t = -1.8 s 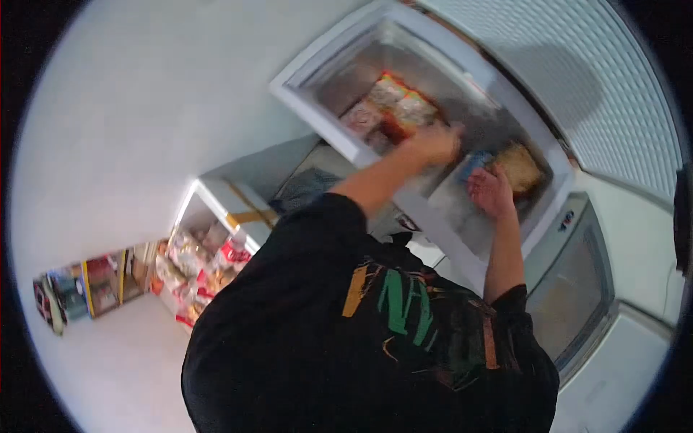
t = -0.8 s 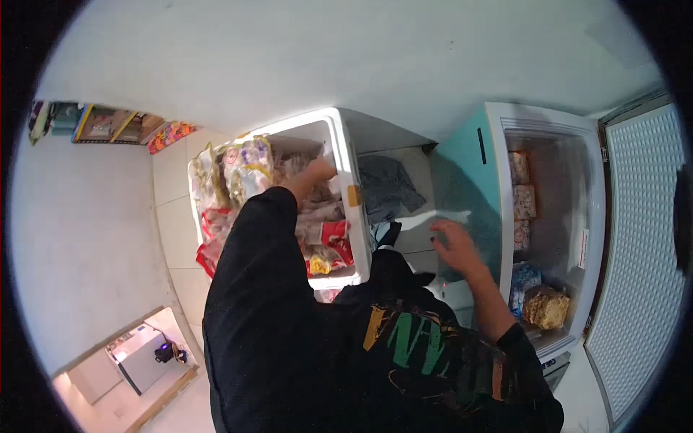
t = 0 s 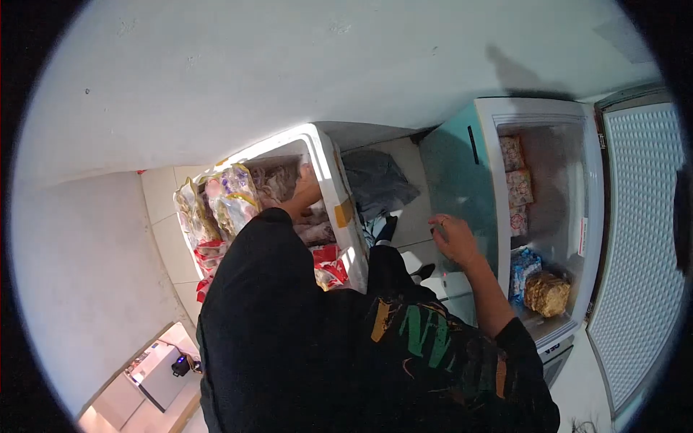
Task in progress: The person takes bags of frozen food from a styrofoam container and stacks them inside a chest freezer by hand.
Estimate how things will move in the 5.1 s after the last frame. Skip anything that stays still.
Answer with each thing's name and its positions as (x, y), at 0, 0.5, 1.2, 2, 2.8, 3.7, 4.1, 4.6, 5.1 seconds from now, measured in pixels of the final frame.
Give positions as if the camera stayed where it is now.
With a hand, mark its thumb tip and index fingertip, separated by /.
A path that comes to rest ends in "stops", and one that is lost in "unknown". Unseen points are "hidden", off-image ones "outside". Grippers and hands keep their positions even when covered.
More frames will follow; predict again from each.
white meatball bag with red logo: hidden hidden (314, 181) (276, 198) (539, 272) (535, 279) (534, 280) (569, 275) (586, 258)
left hand: (327, 187)/(321, 176) (326, 189)/(317, 172) (309, 182)/(307, 176) (227, 215)/(225, 205) (566, 273)/(565, 277) (578, 295)/(570, 287) (575, 287)/(568, 278) (576, 291)/(578, 273) (595, 282)/(593, 270)
right hand: (437, 233)/(435, 224) (420, 241)/(417, 235) (320, 216)/(319, 197) (308, 225)/(297, 182) (560, 313)/(576, 311) (548, 311)/(547, 306) (566, 310)/(564, 305) (594, 324)/(593, 320) (572, 309)/(573, 299)

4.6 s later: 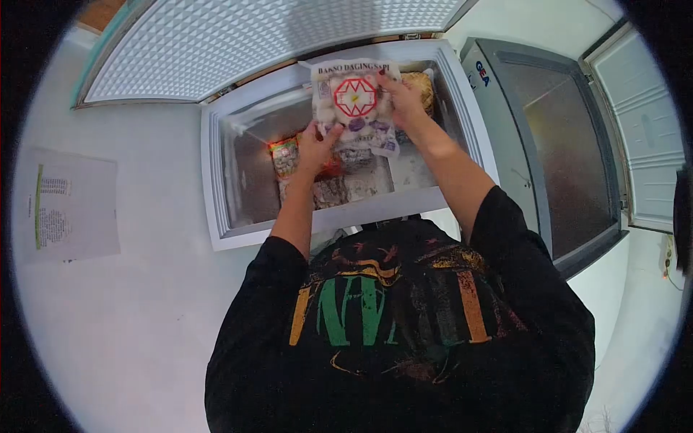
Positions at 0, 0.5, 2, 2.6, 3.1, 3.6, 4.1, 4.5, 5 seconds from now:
white meatball bag with red logo: (355, 108) (326, 95) (351, 144) (345, 149) (350, 140) (351, 141) (351, 141) (351, 141) hidden
left hand: (340, 127)/(329, 120) (309, 120)/(306, 115) (346, 141)/(350, 146) (355, 154)/(354, 155) (358, 145)/(357, 146) (354, 121)/(353, 106) (353, 200)/(352, 197) (248, 369)/(246, 366) (297, 369)/(296, 368)
right hand: (377, 77)/(377, 76) (353, 136)/(353, 125) (362, 146)/(366, 145) (363, 157)/(365, 156) (374, 162)/(380, 165) (431, 103)/(412, 113) (391, 162)/(387, 160) (355, 199)/(347, 191) (295, 353)/(289, 359)

